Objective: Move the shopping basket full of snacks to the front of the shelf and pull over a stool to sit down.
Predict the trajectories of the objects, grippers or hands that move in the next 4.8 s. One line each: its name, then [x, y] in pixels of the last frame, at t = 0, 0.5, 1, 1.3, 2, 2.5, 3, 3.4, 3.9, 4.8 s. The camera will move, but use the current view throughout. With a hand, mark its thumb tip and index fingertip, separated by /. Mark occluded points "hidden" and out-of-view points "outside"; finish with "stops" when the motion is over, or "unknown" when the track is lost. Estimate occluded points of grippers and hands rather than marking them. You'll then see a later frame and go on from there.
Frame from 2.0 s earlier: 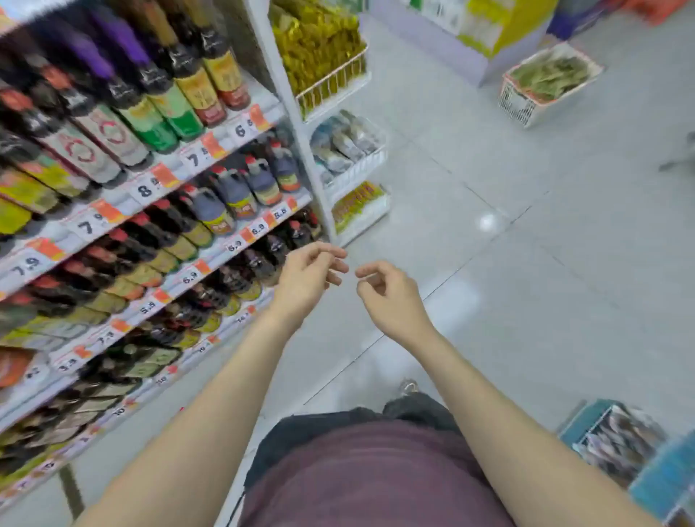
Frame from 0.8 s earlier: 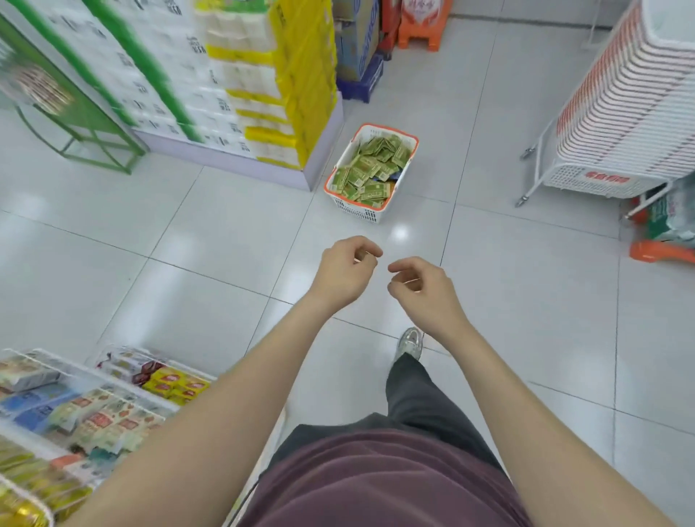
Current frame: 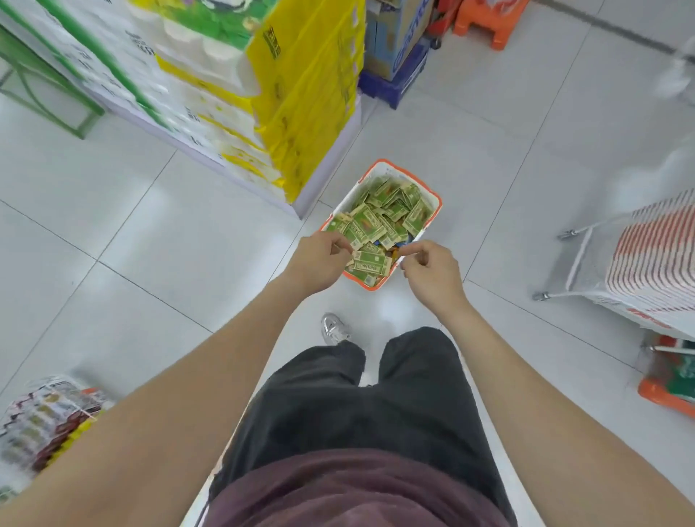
white shopping basket with orange handles: [381, 225] [381, 225] [381, 225] [388, 228] [428, 274] outside outside outside outside outside
left hand: [340, 251]/[352, 255] [367, 230]/[360, 228] [369, 211]/[350, 201] [375, 212]/[350, 194] [429, 247]/[398, 205] outside/[533, 470] outside outside outside outside
right hand: [409, 260]/[398, 253] [398, 228]/[398, 230] [388, 234]/[418, 241] [395, 233]/[418, 243] [442, 273]/[497, 310] outside outside outside outside outside

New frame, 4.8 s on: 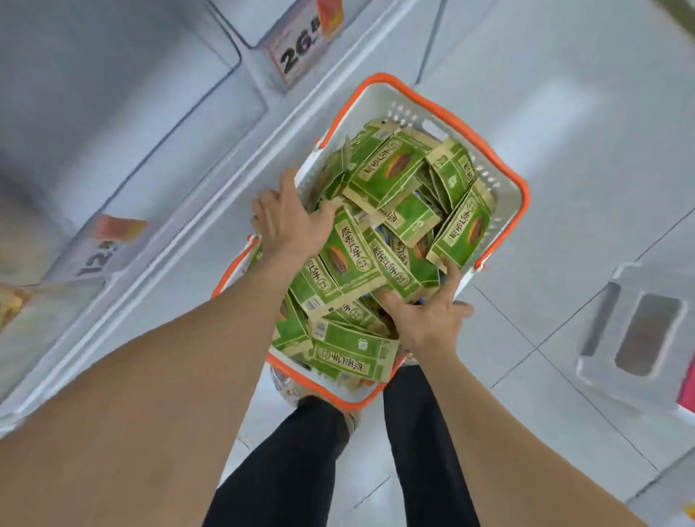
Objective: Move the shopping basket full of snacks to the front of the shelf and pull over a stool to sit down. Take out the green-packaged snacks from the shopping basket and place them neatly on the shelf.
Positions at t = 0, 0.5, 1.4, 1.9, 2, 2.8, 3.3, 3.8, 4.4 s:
white shopping basket with orange handles: [372, 241] [376, 228] [364, 236] stops
white stool with red seat: [646, 339] [646, 339] [646, 339] outside [687, 344] [543, 411] [543, 411] hidden hidden
left hand: [330, 198]/[293, 173] [352, 211]/[327, 194] outside outside outside [468, 334]/[459, 312] [322, 324]/[324, 302] [326, 273]/[324, 272] [351, 272]/[345, 271]
right hand: [381, 285]/[443, 259] [393, 285]/[425, 255] outside outside [679, 427]/outside [550, 387]/[518, 344] [430, 306]/[391, 275] [360, 275]/[343, 255] [368, 275]/[342, 246]

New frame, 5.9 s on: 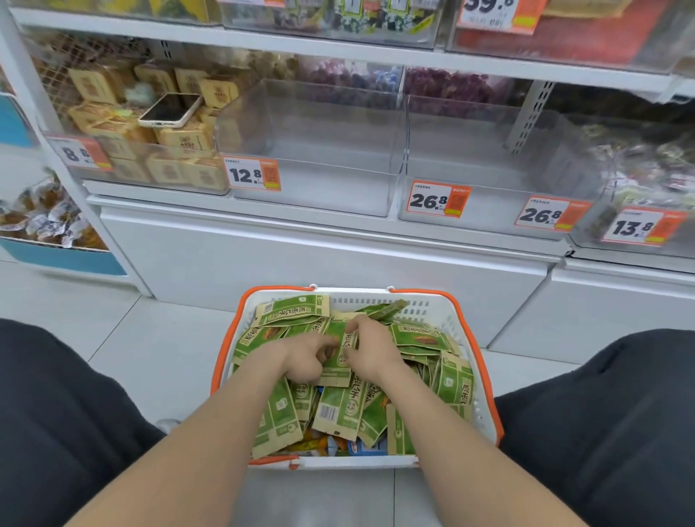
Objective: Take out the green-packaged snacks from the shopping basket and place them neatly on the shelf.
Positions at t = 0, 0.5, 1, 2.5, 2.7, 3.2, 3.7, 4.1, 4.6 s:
green snack packet: [338, 350] [326, 354] [305, 199] [278, 107] stops
green snack packet: [292, 310] [292, 310] [292, 310] [292, 310] [292, 310] [292, 310] [292, 310] [217, 277] [230, 252]
left hand: [315, 379]/[336, 342] [307, 319]/[308, 320] [276, 171]/[282, 179] [271, 139]/[251, 162] [269, 140]/[257, 163] [257, 156]/[253, 150] [196, 227]/[197, 237] [211, 222]/[217, 234] [198, 228]/[209, 217]
right hand: [350, 350]/[348, 327] [334, 361]/[352, 322] [299, 182]/[313, 166] [283, 136]/[278, 117] [281, 138]/[277, 125] [282, 135]/[281, 136] [261, 251]/[260, 251] [241, 271]/[246, 282] [241, 220]/[243, 223]

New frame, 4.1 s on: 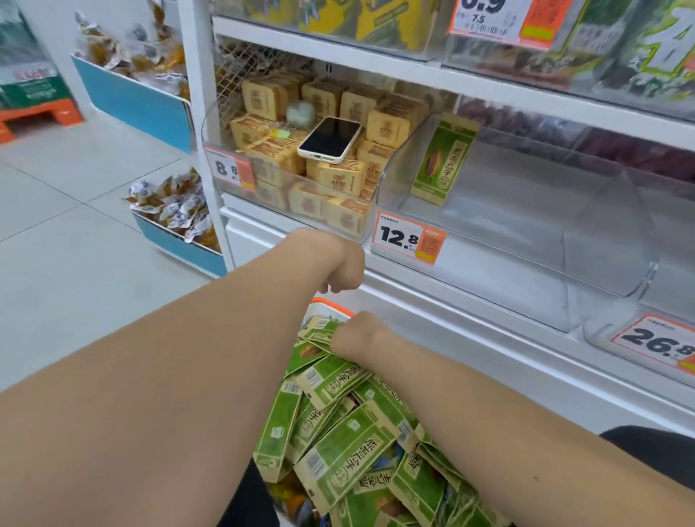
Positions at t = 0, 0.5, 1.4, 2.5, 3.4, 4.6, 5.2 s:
green snack packet: [325, 332] [355, 323] [456, 199] [440, 163] [446, 156] [455, 149] [455, 149]
green snack packet: [331, 378] [331, 378] [331, 378] [331, 378] [331, 378] [318, 374] [345, 351]
left hand: [343, 280]/[342, 289] [329, 288]/[341, 272] [435, 157]/[430, 157] [434, 191]/[412, 217] [436, 194]/[411, 218] [319, 269]/[321, 278] [309, 288]/[328, 285]
right hand: [354, 336]/[353, 347] [379, 289]/[378, 290] [482, 161]/[466, 192] [459, 166]/[465, 158] [430, 193]/[429, 172] [347, 375]/[342, 355] [327, 339]/[355, 339]

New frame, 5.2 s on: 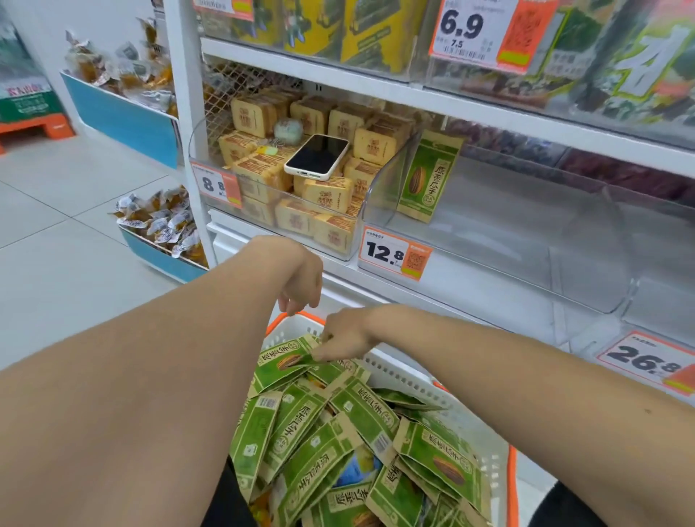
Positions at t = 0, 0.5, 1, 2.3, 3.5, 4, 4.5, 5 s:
green snack packet: [331, 369] [384, 279] [429, 196] [428, 175] [447, 140] stops
green snack packet: [366, 414] [366, 414] [366, 414] [366, 414] [366, 414] [372, 430] [371, 407] [358, 332]
left hand: [293, 306]/[314, 302] [377, 306]/[367, 286] [405, 154]/[408, 197] [406, 214]/[390, 217] [329, 274]/[324, 285] [355, 295]/[344, 298] [342, 290]/[347, 294] [328, 284]/[337, 298]
right hand: [312, 358]/[341, 358] [383, 230]/[376, 278] [443, 169]/[445, 190] [422, 211]/[420, 188] [366, 340]/[366, 344] [354, 429]/[320, 387] [323, 379]/[340, 347] [360, 295]/[347, 319]

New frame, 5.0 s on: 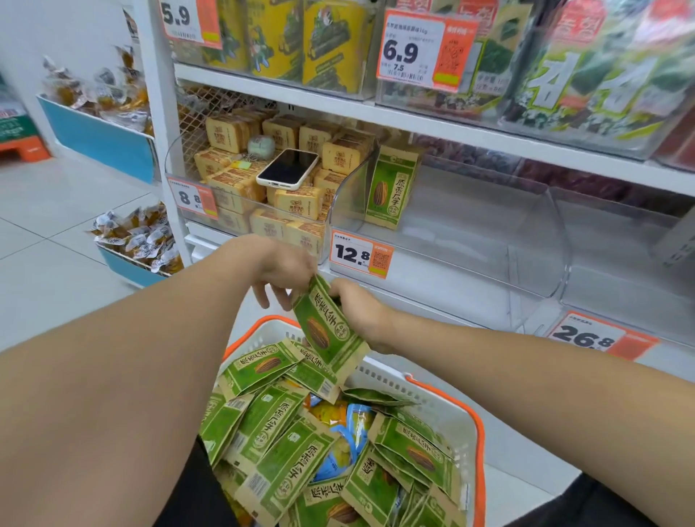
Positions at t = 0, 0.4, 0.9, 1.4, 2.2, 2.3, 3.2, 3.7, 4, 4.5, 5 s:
green snack packet: [330, 329] [329, 259] [381, 194] [385, 195] [385, 203] [385, 203] [386, 197] stops
left hand: [300, 285]/[309, 298] [340, 177]/[323, 217] [342, 172]/[336, 185] [355, 213]/[345, 229] [359, 212]/[347, 222] [360, 214]/[347, 218] [361, 220]/[348, 238] [362, 218]/[349, 234] [362, 218]/[350, 233] [364, 219]/[348, 215] [271, 294]/[270, 304]
right hand: [330, 294]/[318, 317] [350, 214]/[340, 248] [403, 162]/[408, 197] [391, 196]/[400, 178] [390, 219]/[394, 214] [387, 222]/[382, 221] [400, 207]/[415, 170] [390, 203]/[405, 190] [382, 205]/[413, 191] [396, 189]/[403, 204] [326, 321]/[335, 322]

